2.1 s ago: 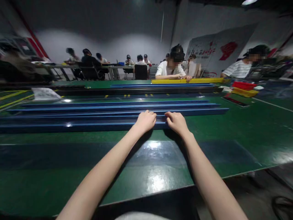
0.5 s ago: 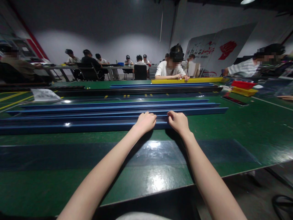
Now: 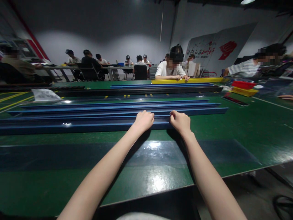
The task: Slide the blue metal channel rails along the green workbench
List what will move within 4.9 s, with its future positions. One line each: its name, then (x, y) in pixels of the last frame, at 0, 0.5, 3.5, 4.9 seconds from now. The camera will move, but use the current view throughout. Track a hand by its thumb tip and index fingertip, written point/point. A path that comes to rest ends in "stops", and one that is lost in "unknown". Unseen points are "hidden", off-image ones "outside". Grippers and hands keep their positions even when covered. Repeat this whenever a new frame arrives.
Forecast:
long blue metal channel rail: (89, 126) (90, 126) (97, 128) (100, 128)
left hand: (153, 117)/(151, 120) (157, 119)/(156, 121) (172, 134)/(170, 126) (167, 131)/(167, 127)

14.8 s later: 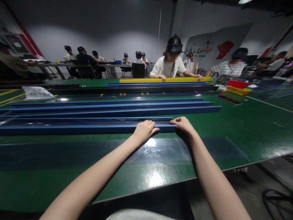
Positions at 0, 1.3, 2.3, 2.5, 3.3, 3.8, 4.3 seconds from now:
left hand: (158, 130)/(152, 128) (158, 129)/(152, 126) (158, 129)/(152, 126) (158, 129)/(152, 126) (150, 128)/(147, 125) (150, 128)/(146, 125) (150, 127)/(144, 123)
right hand: (170, 122)/(172, 125) (164, 129)/(171, 126) (165, 128)/(170, 127) (163, 129)/(168, 127) (167, 126)/(171, 126) (164, 126)/(170, 125) (159, 124)/(164, 123)

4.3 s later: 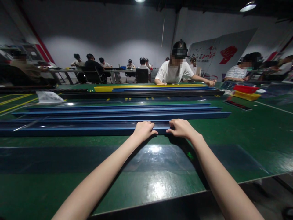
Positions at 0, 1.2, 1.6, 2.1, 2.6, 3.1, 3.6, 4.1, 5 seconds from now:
left hand: (157, 133)/(151, 129) (153, 134)/(148, 128) stops
right hand: (167, 131)/(172, 129) (158, 131)/(162, 130) (158, 131)/(160, 130) (158, 131)/(160, 129) (158, 131)/(159, 129) (158, 131)/(159, 129) (159, 131)/(160, 129) (159, 131)/(161, 130) (159, 130)/(165, 129)

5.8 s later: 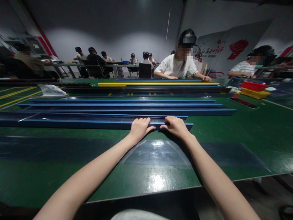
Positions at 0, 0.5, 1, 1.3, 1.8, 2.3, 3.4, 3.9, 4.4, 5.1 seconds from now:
long blue metal channel rail: (97, 122) (96, 122) (96, 122) (96, 122) (96, 122) (96, 122) (99, 121) (103, 122) stops
right hand: (161, 125)/(165, 125) (161, 126)/(165, 125) (160, 126)/(164, 125) (161, 126)/(165, 125) (160, 126)/(166, 125) (159, 126)/(163, 125) (167, 125)/(170, 124) (171, 124)/(174, 124) (169, 125)/(172, 124) (161, 126)/(163, 124)

